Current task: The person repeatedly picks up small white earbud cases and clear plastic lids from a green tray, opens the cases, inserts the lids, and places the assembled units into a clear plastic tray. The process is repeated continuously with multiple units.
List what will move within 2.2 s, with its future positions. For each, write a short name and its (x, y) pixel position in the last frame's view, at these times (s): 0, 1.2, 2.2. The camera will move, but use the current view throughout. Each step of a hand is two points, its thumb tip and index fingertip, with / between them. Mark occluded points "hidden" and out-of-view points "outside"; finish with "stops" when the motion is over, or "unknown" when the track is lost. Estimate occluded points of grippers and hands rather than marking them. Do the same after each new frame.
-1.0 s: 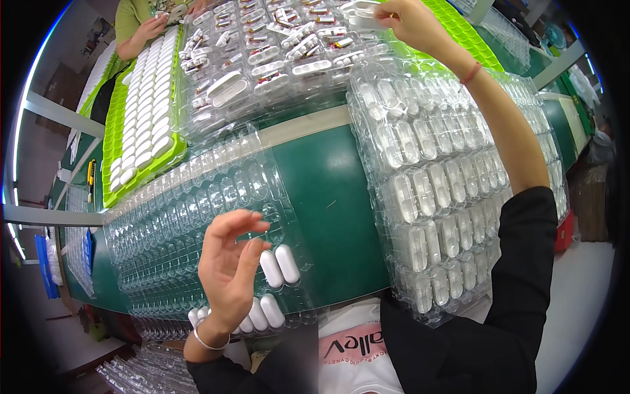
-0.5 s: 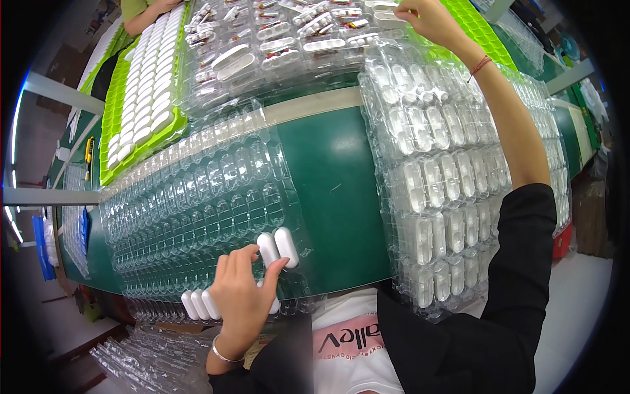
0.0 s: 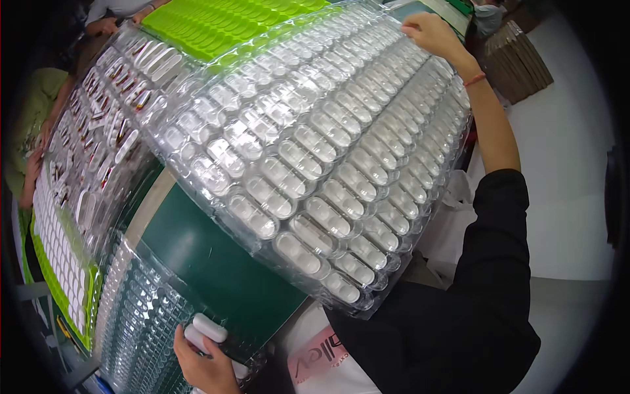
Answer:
white earbud case body: (197, 339) (144, 301) (149, 291)
white oval case lid: hidden (158, 211) (167, 248)
left hand: (200, 344)/(176, 331) (158, 309)/(139, 280) (166, 299)/(145, 271)
right hand: (406, 32)/(405, 28) (182, 225)/(164, 202) (184, 259)/(171, 252)

